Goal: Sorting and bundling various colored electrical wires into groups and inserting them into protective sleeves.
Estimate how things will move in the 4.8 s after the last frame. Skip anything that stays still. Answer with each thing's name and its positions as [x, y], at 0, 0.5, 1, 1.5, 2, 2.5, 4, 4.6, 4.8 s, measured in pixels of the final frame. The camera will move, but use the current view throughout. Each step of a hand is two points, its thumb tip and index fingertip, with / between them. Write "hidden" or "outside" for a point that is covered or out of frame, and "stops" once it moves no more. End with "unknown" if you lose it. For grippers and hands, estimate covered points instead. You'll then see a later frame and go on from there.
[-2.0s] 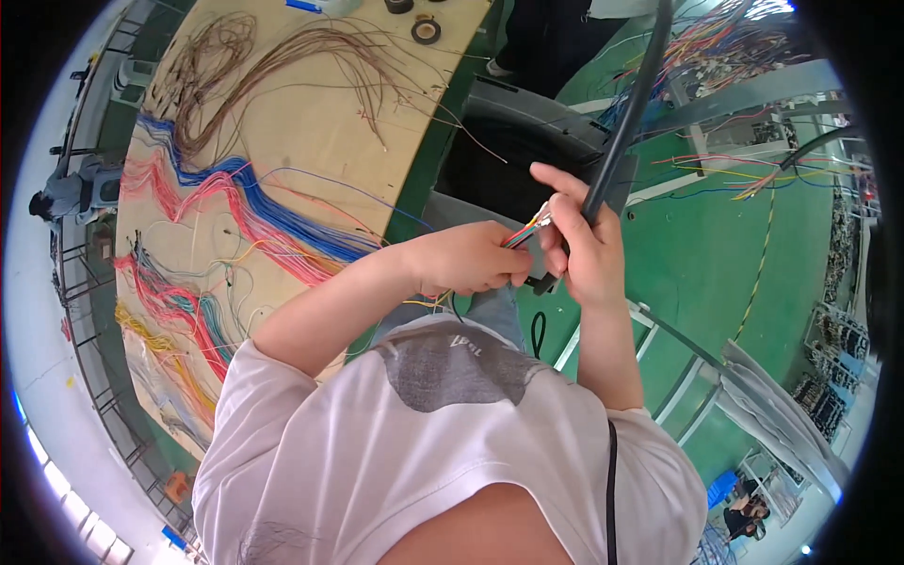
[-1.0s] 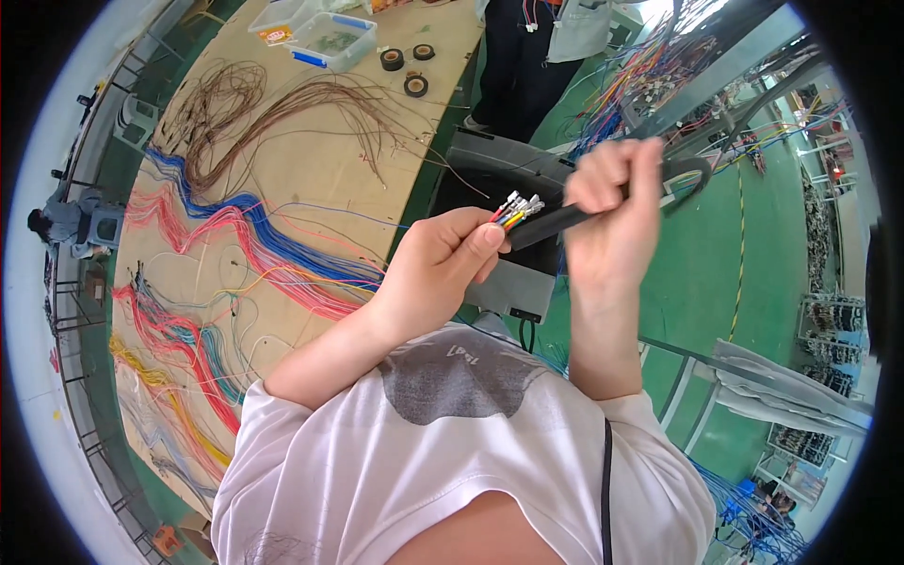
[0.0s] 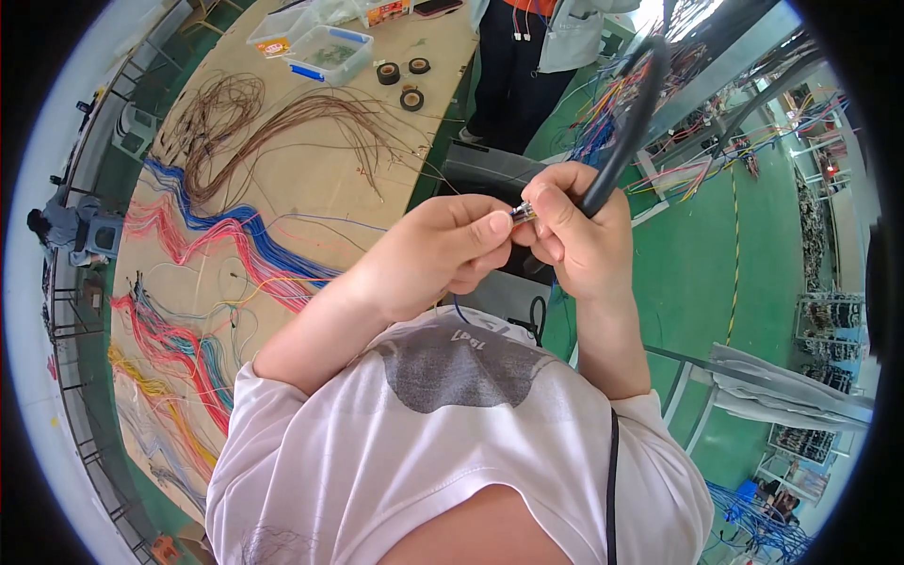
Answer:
black protective sleeve: [644, 102] [695, 178] [696, 229] [692, 230] [667, 196] [691, 214] [660, 178] [828, 319] [813, 337]
bundle of multicolored wires: [518, 215] [507, 205] [523, 215] [537, 228] [538, 243] [539, 239] [428, 298] [678, 295] [679, 293]
left hand: [508, 205]/[518, 248] [500, 206]/[500, 229] [515, 219]/[519, 236] [526, 243]/[526, 230] [529, 251]/[539, 234] [529, 249]/[531, 233] [545, 136]/[584, 202] [596, 298]/[566, 317] [611, 301]/[576, 318]
right hand: [542, 187]/[535, 197] [686, 175]/[633, 178] [646, 202]/[633, 202] [652, 198]/[635, 196] [635, 190]/[617, 196] [627, 205]/[616, 203] [565, 223]/[555, 234] [815, 296]/[798, 285] [810, 307]/[795, 298]

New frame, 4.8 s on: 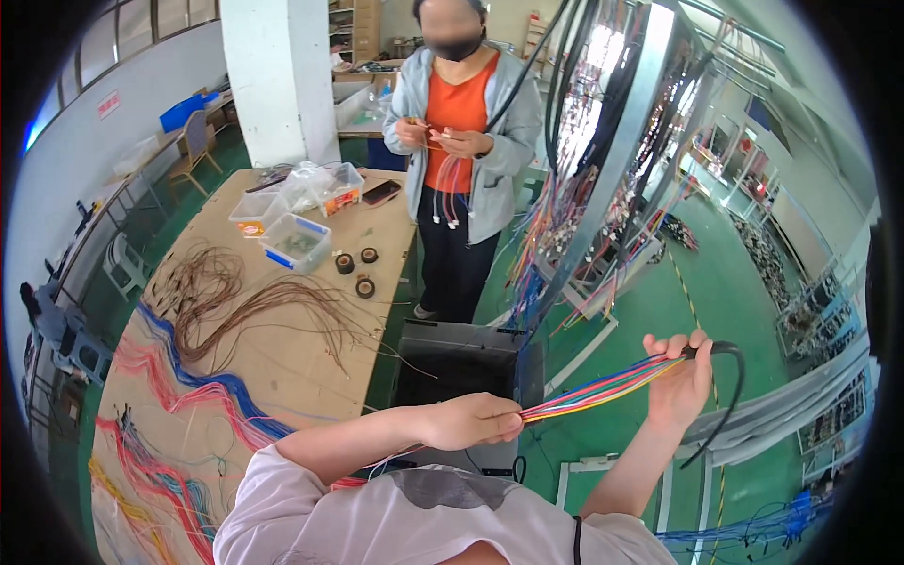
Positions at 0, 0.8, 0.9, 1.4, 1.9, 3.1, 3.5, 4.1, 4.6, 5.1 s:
black protective sleeve: [739, 360] [731, 366] [724, 364] [671, 328] [649, 320] [807, 270] [719, 292] [759, 325] [706, 296] [681, 298]
bundle of multicolored wires: [586, 397] [577, 393] [576, 398] [550, 392] [449, 431] [653, 327] [604, 345] [653, 349] [634, 344] [636, 345]
left hand: [527, 422]/[504, 442] [537, 418]/[530, 431] [538, 416]/[531, 431] [550, 389]/[545, 408] [535, 374]/[531, 398] [614, 355]/[591, 385] [596, 383]/[577, 408] [631, 381]/[618, 375] [628, 356]/[621, 384] [614, 357]/[605, 386]
right hand: [724, 341]/[705, 344] [716, 344]/[694, 356] [710, 344]/[687, 356] [648, 329]/[628, 349] [593, 328]/[575, 347] [796, 225]/[783, 244] [724, 279]/[707, 300] [752, 278]/[732, 292] [703, 278]/[683, 306] [730, 265]/[722, 288]

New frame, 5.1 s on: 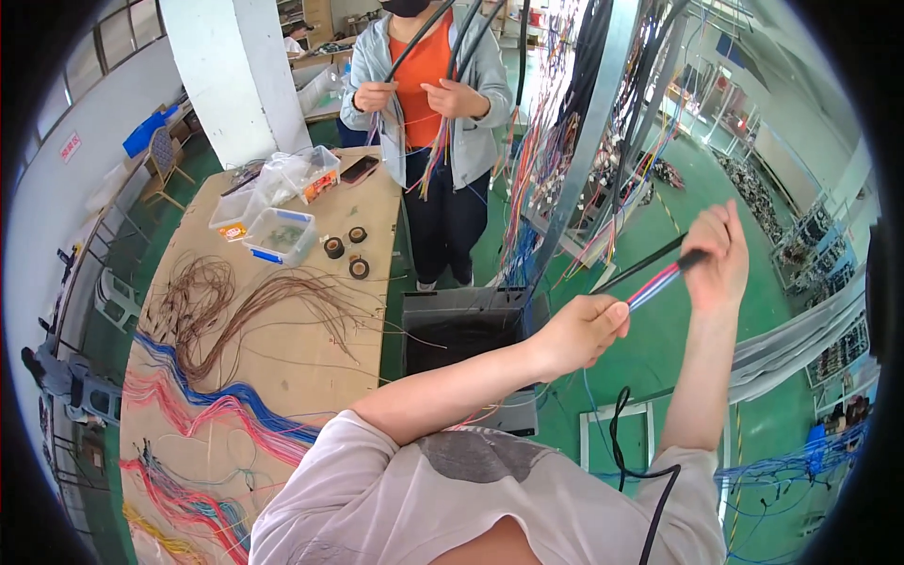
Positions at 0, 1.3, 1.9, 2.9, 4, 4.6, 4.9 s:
black protective sleeve: [685, 240] [650, 44] [499, 191] [545, 246] [639, 139] [422, 245] [489, 65]
bundle of multicolored wires: [647, 291] [649, 380] [566, 386] [567, 417] [663, 341] [675, 400] [681, 319]
left hand: [627, 306]/[621, 336] [463, 183]/[441, 162] [520, 192]/[535, 212] [578, 256]/[583, 279] [508, 271]/[525, 283] [212, 163]/[211, 153] [270, 30]/[254, 48]
right hand: [730, 204]/[726, 228] [793, 193]/[776, 232] [585, 335]/[573, 358] [575, 376]/[583, 360] [847, 239]/[844, 245] [688, 392]/[687, 395] [736, 267]/[727, 275]

